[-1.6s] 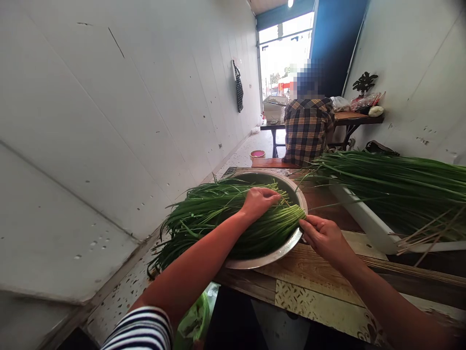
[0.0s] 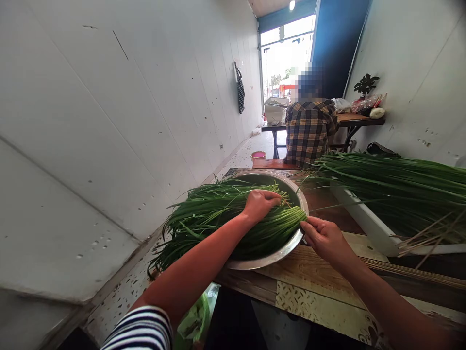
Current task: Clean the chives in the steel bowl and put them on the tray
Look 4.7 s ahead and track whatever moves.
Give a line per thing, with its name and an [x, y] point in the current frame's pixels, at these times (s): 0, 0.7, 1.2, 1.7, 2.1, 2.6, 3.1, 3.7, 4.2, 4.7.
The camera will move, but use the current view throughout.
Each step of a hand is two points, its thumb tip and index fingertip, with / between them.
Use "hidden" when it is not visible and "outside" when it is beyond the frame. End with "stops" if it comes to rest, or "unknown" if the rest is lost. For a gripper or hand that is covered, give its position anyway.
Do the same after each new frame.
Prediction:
left hand: [280, 200]/[283, 199] [282, 203]/[285, 202] [266, 198]/[267, 198] [257, 203]/[257, 203] [269, 196]/[271, 198] [277, 200]/[280, 198] [278, 199]/[279, 197] [283, 208]/[287, 207] [268, 203]/[268, 202] [277, 197]/[280, 196]

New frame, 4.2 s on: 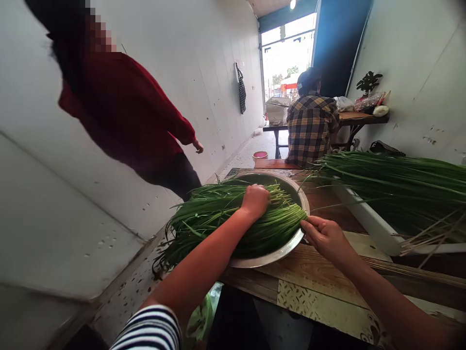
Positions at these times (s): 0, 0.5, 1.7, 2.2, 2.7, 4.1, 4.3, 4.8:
left hand: [269, 203]/[269, 201] [278, 196]/[281, 195] [278, 199]/[282, 198] [280, 199]/[283, 197] [271, 195]/[277, 196] [279, 198]/[282, 198] stops

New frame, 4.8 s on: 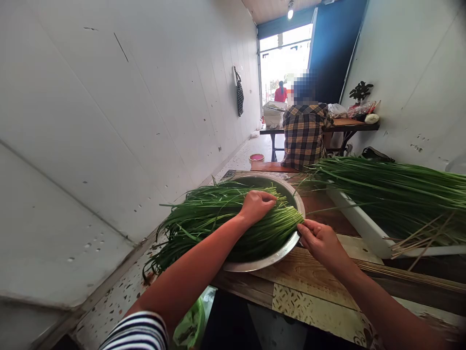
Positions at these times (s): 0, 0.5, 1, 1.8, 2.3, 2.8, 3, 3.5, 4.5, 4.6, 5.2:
left hand: [275, 201]/[278, 201] [274, 201]/[277, 201] [274, 202]/[277, 200] [275, 204]/[280, 202] [273, 206]/[281, 208] [260, 195]/[261, 195] [260, 196]/[261, 197] [276, 199]/[277, 201] [281, 203]/[284, 206] [276, 196]/[278, 199] [265, 201]/[264, 201]

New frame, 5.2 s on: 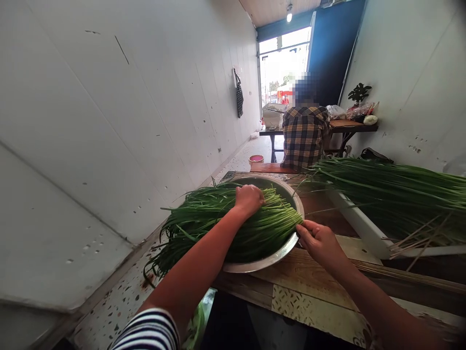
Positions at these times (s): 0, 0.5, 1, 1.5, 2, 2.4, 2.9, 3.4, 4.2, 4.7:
left hand: [264, 202]/[264, 202] [273, 203]/[276, 201] [275, 203]/[277, 201] [274, 203]/[277, 201] [277, 210]/[284, 211] [269, 202]/[268, 203] [275, 203]/[277, 202] [277, 202]/[278, 203] [277, 204]/[278, 201] [270, 200]/[274, 200]

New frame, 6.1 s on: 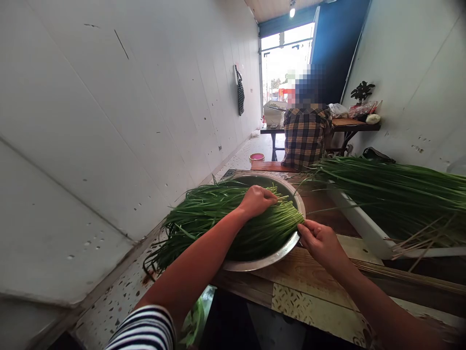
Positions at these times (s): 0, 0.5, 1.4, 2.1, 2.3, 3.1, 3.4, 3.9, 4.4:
left hand: [276, 201]/[278, 200] [276, 202]/[278, 201] [266, 194]/[270, 195] [268, 190]/[269, 189] [272, 197]/[275, 195] [278, 200]/[279, 199] [277, 201]/[278, 200] [277, 202]/[280, 203] [264, 193]/[264, 193]

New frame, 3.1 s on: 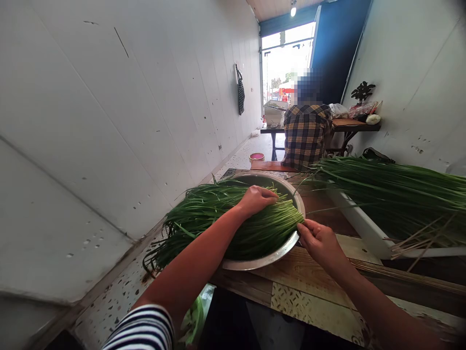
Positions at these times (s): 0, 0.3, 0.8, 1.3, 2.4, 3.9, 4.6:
left hand: [278, 200]/[278, 198] [277, 201]/[278, 200] [276, 201]/[280, 202] [264, 193]/[264, 192] [277, 200]/[277, 198] [278, 200]/[280, 199] [284, 199]/[282, 200]

